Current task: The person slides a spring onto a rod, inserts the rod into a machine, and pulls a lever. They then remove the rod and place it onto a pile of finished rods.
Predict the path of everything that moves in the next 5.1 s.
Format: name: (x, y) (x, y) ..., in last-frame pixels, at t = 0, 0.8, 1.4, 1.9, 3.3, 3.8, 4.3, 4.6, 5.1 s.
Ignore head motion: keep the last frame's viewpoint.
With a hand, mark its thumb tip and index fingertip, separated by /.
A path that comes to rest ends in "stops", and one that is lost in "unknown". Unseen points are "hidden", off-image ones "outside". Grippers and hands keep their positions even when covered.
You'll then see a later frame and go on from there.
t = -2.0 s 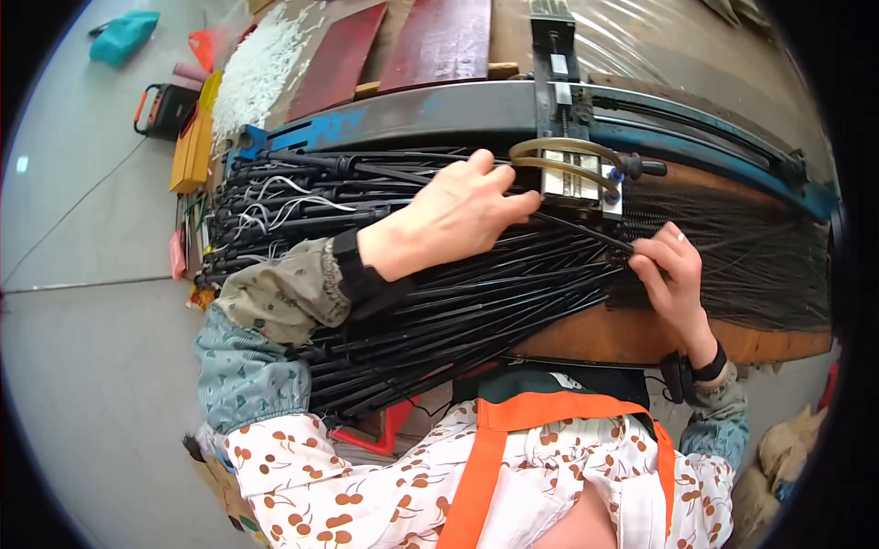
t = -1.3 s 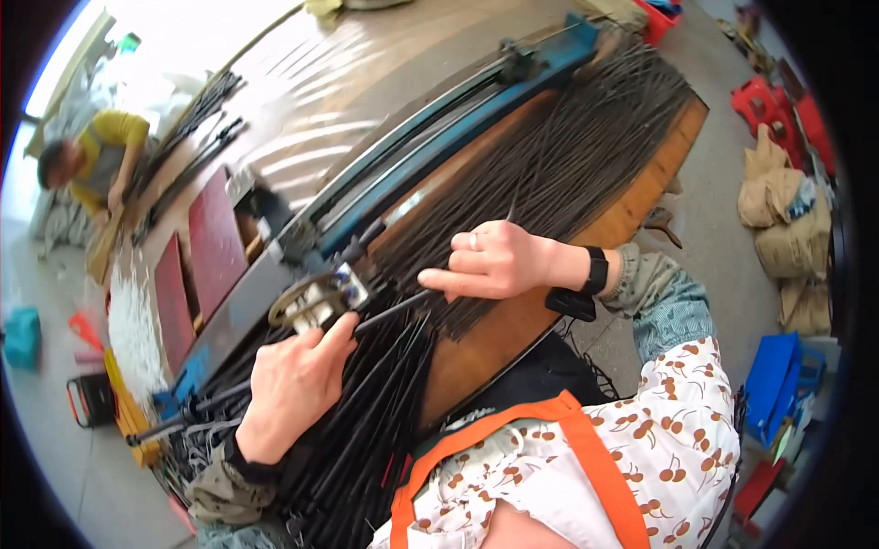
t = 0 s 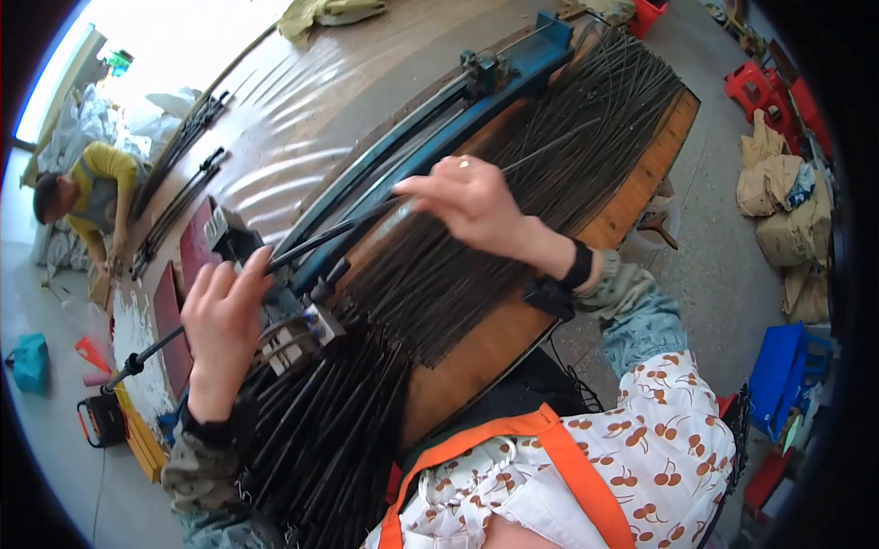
black rod: (240, 284) (109, 371) (145, 410) (201, 336) (225, 324) (184, 313) hidden hidden hidden
long coil spring: (501, 172) (264, 195) (217, 278) (382, 135) hidden hidden hidden hidden hidden
long coil spring: hidden hidden hidden hidden hidden hidden (489, 287) (457, 260) (440, 252)
left hand: (265, 279)/(268, 249) (116, 376)/(101, 356) (150, 408)/(137, 393) (236, 300)/(231, 292) (239, 301)/(235, 310) (203, 320)/(198, 311) (321, 380)/(322, 362) (319, 411)/(318, 373) (327, 403)/(314, 377)
right hand: (410, 217)/(392, 189) (264, 246)/(265, 243) (239, 297)/(236, 289) (441, 90)/(438, 86) (361, 273)/(349, 262) (489, 263)/(477, 266) (419, 346)/(409, 339) (376, 336)/(371, 326) (366, 344)/(370, 328)

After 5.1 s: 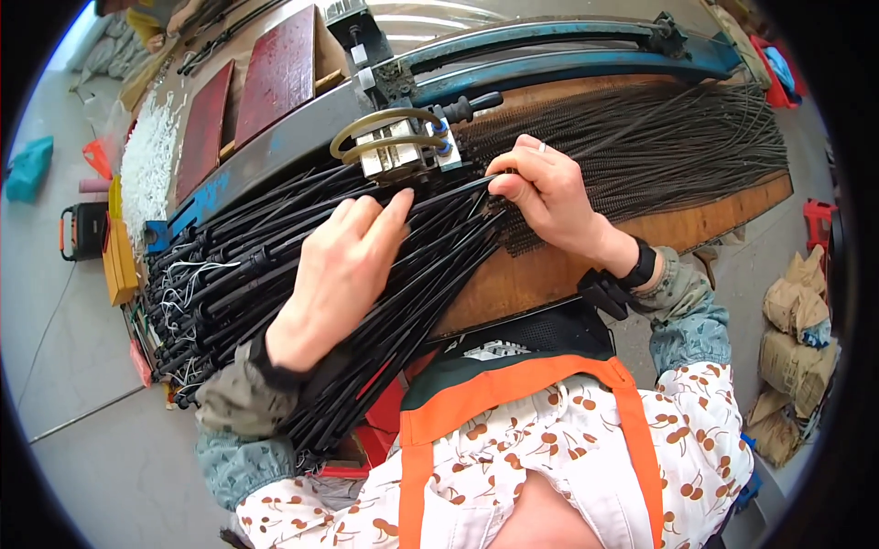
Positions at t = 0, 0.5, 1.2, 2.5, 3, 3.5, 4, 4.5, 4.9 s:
black rod: (343, 231) (378, 163) (425, 35) (129, 205) (166, 205) (260, 137) (269, 129) (272, 131) (282, 119)
long coil spring: (618, 137) (618, 135) (677, 99) (357, 28) (468, 29) (538, 38) (525, 38) hidden hidden
left hand: (397, 241)/(404, 201) (435, 161)/(453, 140) (432, 48)/(487, 22) (137, 198)/(128, 169) (201, 165)/(201, 140) (344, 90)/(335, 95) (355, 90)/(341, 90) (343, 97)/(332, 104) (343, 83)/(333, 83)
right hand: (487, 189)/(496, 176) (527, 167)/(532, 124) (603, 74)/(617, 45) (337, 75)/(342, 70) (548, 23)/(545, 21) (624, 28)/(628, 27) (619, 40)/(613, 25) (524, 114)/(513, 86) (505, 117)/(498, 97)

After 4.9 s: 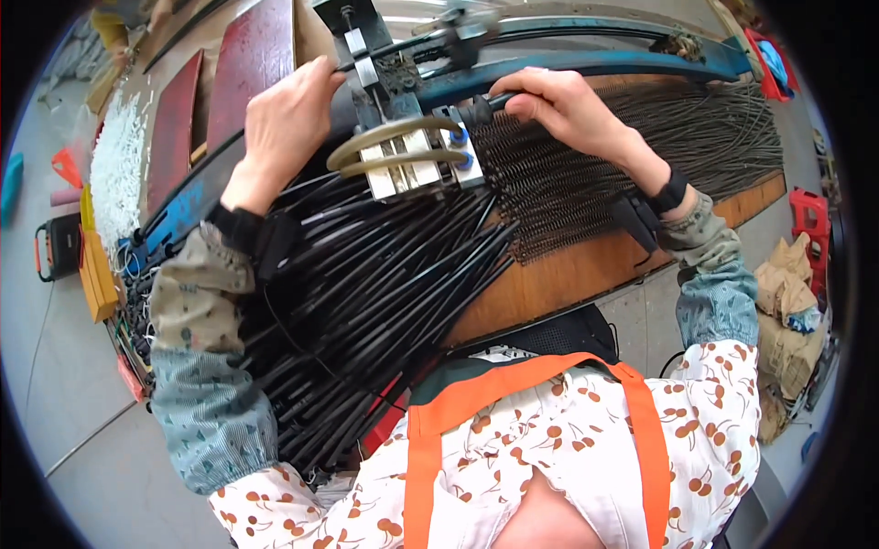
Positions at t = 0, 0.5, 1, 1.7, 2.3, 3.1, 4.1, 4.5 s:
black rod: hidden hidden (354, 315) (390, 51) (368, 53) (296, 159) (112, 240) (135, 260)
long coil spring: hidden hidden (601, 178) (696, 134) (661, 111) (632, 126) (294, 36) (469, 23)
left hand: (331, 78)/(319, 79) (351, 231)/(342, 236) (438, 269)/(433, 262) (419, 73)/(492, 19) (417, 60)/(447, 25) (280, 159)/(349, 84) (121, 235)/(108, 213) (163, 208)/(159, 181)
right hand: (515, 119)/(507, 96) (551, 202)/(551, 194) (511, 193)/(500, 189) (615, 115)/(627, 74) (605, 78)/(614, 47) (528, 99)/(528, 60) (298, 82)/(296, 78) (556, 14)/(546, 7)

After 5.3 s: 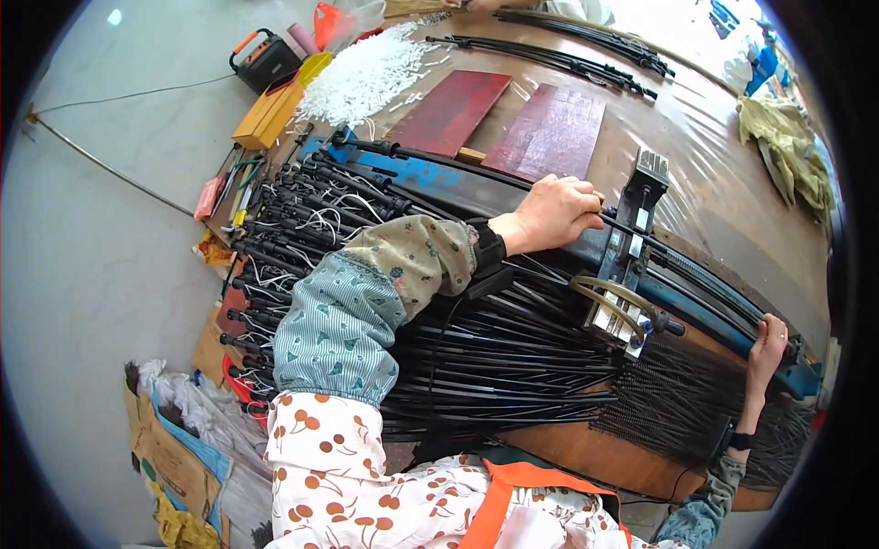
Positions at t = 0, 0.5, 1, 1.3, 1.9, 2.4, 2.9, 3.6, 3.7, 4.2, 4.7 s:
black rod: (511, 178) (510, 183) (534, 190) (543, 196) (500, 136) hidden hidden hidden hidden hidden hidden
black rod: hidden hidden hidden hidden hidden (483, 279) (519, 321) (584, 326) (626, 306) (685, 263) (643, 218)
long coil spring: hidden hidden hidden hidden (700, 412) (705, 402) (693, 432) (707, 417) (729, 408) (759, 396) (751, 379)
left hand: (600, 225)/(590, 214) (592, 231)/(596, 218) (593, 218)/(580, 213) (594, 221)/(577, 216) (536, 159)/(541, 152) (535, 312)/(548, 308) (536, 349)/(568, 345) (594, 354)/(638, 346) (635, 332)/(667, 329) (691, 286)/(716, 283) (643, 227)/(681, 223)
right hand: (765, 321)/(767, 321) (764, 322)/(766, 322) (698, 339)/(704, 323) (665, 340)/(672, 322) (635, 379)/(647, 372) (649, 384)/(646, 370) (631, 389)/(636, 371) (651, 393)/(670, 377) (681, 384)/(705, 366) (737, 352)/(759, 341) (727, 358)/(749, 332)

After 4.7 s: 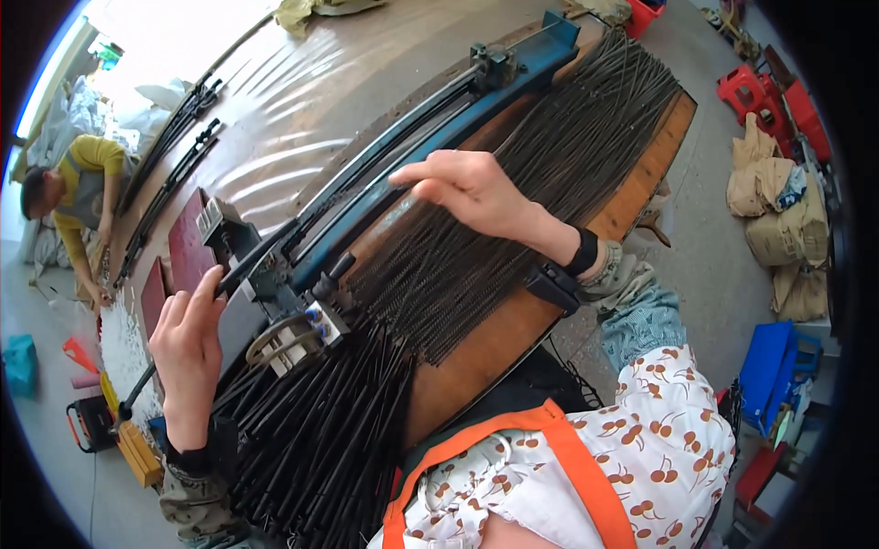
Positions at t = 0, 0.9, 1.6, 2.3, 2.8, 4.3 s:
black rod: (199, 309) (99, 405) (127, 452) (164, 395) (168, 398) (113, 345)
long coil spring: (460, 162) (308, 164) (216, 283) (393, 138) (386, 136) hidden
left hand: (216, 300)/(216, 260) (108, 376)/(97, 363) (146, 414)/(136, 403) (243, 290)/(237, 293) (251, 287)/(239, 288) (237, 354)/(239, 349)
right hand: (408, 202)/(394, 158) (317, 191)/(312, 190) (229, 290)/(231, 278) (450, 90)/(452, 87) (451, 91)/(451, 86) (422, 296)/(415, 280)

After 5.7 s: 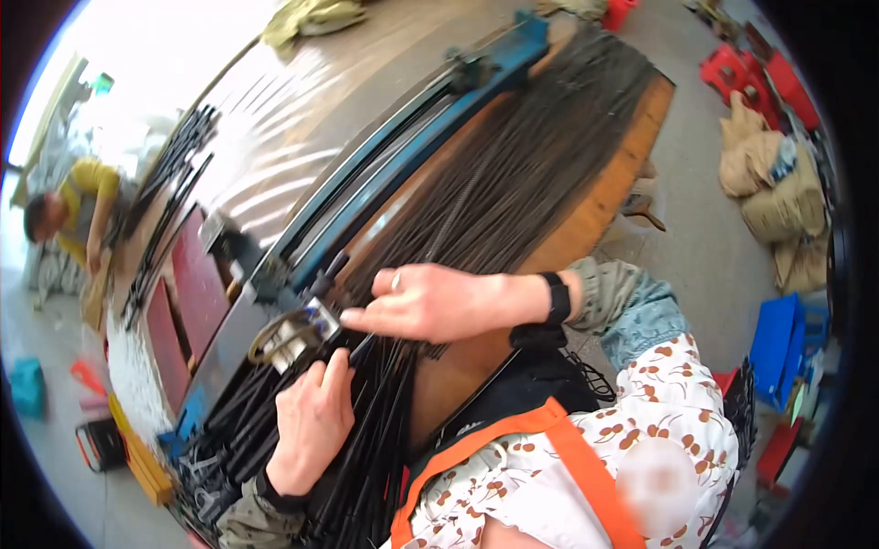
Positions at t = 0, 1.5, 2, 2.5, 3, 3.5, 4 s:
black rod: (309, 398) (286, 361) (276, 359) (320, 203) (273, 222) (201, 319) (198, 374)
long coil spring: (453, 226) (543, 100) (551, 95) (529, 111) (531, 110) (428, 161) (379, 209)
left hand: (349, 373)/(344, 353) (429, 241)/(417, 198) (429, 230)/(430, 187) (351, 205)/(391, 153) (307, 211)/(320, 173) (226, 300)/(239, 262) (211, 369)/(206, 324)
right hand: (391, 324)/(356, 316) (521, 79)/(514, 49) (535, 69)/(526, 58) (522, 68)/(522, 62) (487, 100)/(492, 64) (434, 155)/(426, 145) (377, 207)/(370, 193)

